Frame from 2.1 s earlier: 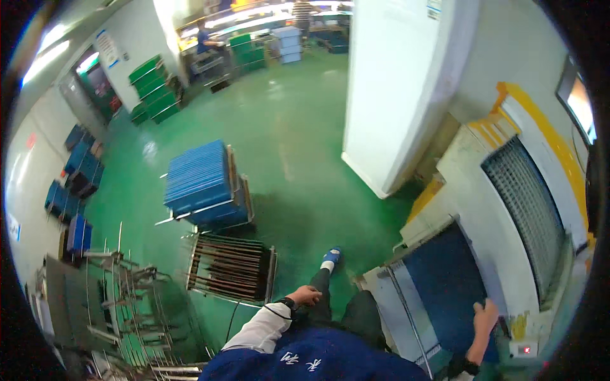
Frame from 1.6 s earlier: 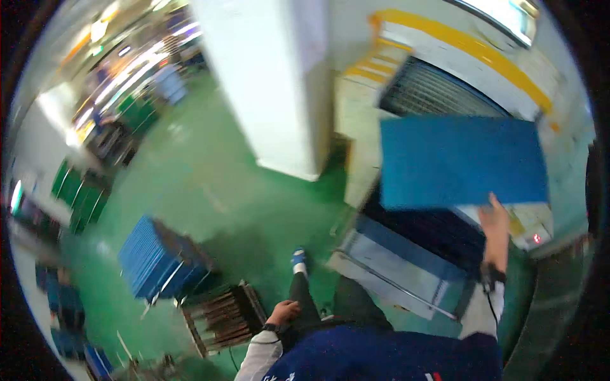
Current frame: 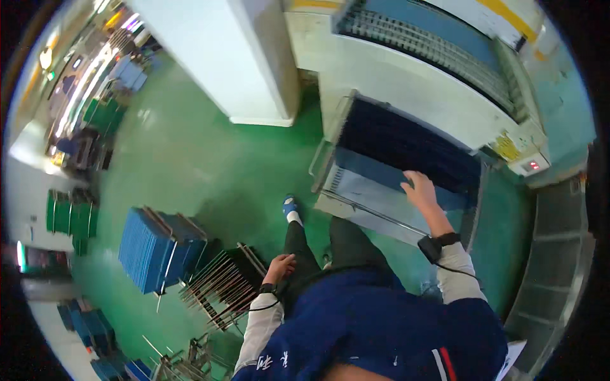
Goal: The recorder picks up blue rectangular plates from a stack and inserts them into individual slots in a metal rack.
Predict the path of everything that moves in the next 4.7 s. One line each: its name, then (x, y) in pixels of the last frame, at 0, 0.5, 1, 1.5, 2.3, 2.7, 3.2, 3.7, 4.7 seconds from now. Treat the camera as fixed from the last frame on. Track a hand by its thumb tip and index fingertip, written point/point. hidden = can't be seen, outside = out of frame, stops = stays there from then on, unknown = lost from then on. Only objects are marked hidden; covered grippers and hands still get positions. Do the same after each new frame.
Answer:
blue rectangular plate: (391, 176) (376, 182) (376, 177) (379, 174) (442, 90) (440, 68) (427, 45) (430, 36) (429, 29)
right hand: (403, 184)/(406, 173) (402, 177)/(404, 168) (403, 175)/(407, 170) (410, 174)/(414, 165) (483, 121)/(472, 119) (472, 105)/(469, 104) (436, 73)/(434, 80) (424, 60)/(430, 51) (403, 169)/(407, 158)

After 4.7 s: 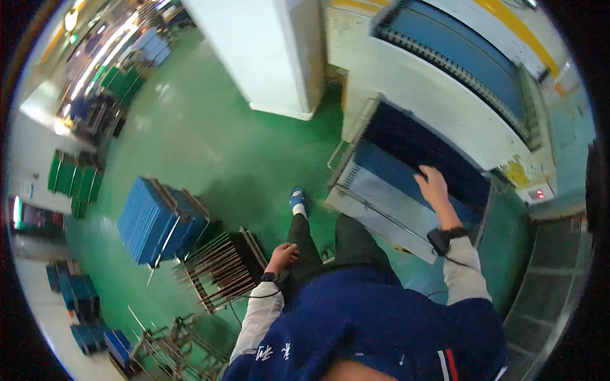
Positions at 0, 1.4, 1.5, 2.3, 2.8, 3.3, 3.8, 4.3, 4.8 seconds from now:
right hand: (418, 176)/(423, 166) (421, 178)/(425, 172) (420, 178)/(424, 172) (422, 174)/(426, 167) (421, 175)/(423, 170) (419, 180)/(423, 175) (417, 184)/(421, 179) stops

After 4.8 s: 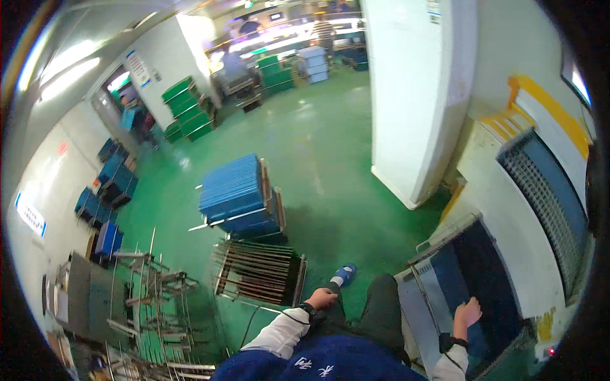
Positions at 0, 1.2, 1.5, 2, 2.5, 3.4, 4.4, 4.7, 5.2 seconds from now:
blue rectangular plate: (454, 293) (453, 289) (450, 288) (491, 280) (544, 232) (558, 209) stops
right hand: (466, 304)/(471, 301) (468, 304)/(476, 298) (467, 302)/(474, 298) (497, 290)/(504, 287) (550, 267)/(549, 267) (549, 232)/(550, 231) (531, 248)/(537, 244) (481, 292)/(489, 286) (471, 301)/(483, 291)

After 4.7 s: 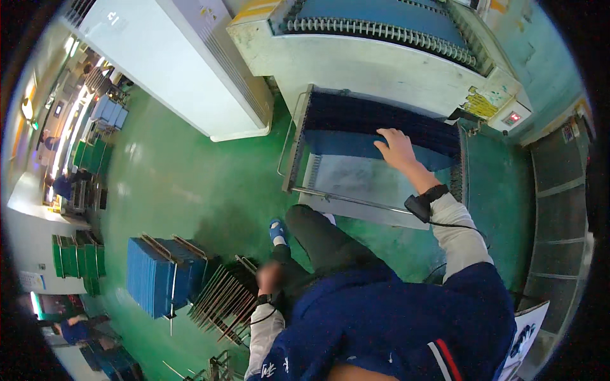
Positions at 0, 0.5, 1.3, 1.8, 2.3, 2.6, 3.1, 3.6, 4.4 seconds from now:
blue rectangular plate: (372, 148) (372, 148) (369, 154) (378, 153) (408, 59) (389, 37) (387, 34) (386, 31) (382, 29)
right hand: (380, 142)/(382, 130) (382, 153)/(383, 137) (376, 158)/(379, 158) (386, 152)/(388, 146) (440, 77)/(438, 71) (420, 59)/(417, 60) (411, 52)/(408, 56) (409, 48)/(404, 54) (405, 45)/(397, 50)

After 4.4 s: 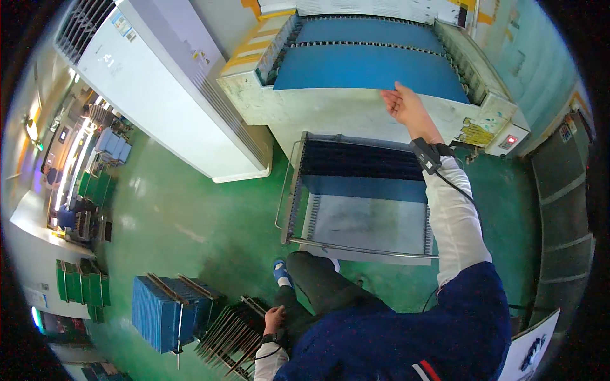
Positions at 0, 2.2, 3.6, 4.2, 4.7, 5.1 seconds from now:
blue rectangular plate: (370, 70) (177, 227) stops
blue rectangular plate: (364, 188) (352, 197) stops
right hand: (394, 83)/(387, 90) (384, 189)/(386, 181) stops

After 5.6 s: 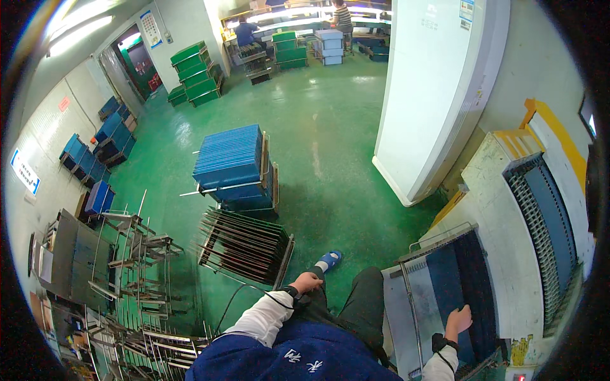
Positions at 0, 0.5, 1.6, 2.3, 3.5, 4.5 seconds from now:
blue rectangular plate: (446, 293) (454, 299) (539, 254) (542, 246) (542, 231) (542, 231)
right hand: (459, 312)/(465, 310) (463, 308)/(470, 305) (536, 282)/(534, 282) (536, 267)/(531, 271) (507, 276)/(503, 278) (462, 310)/(466, 310)

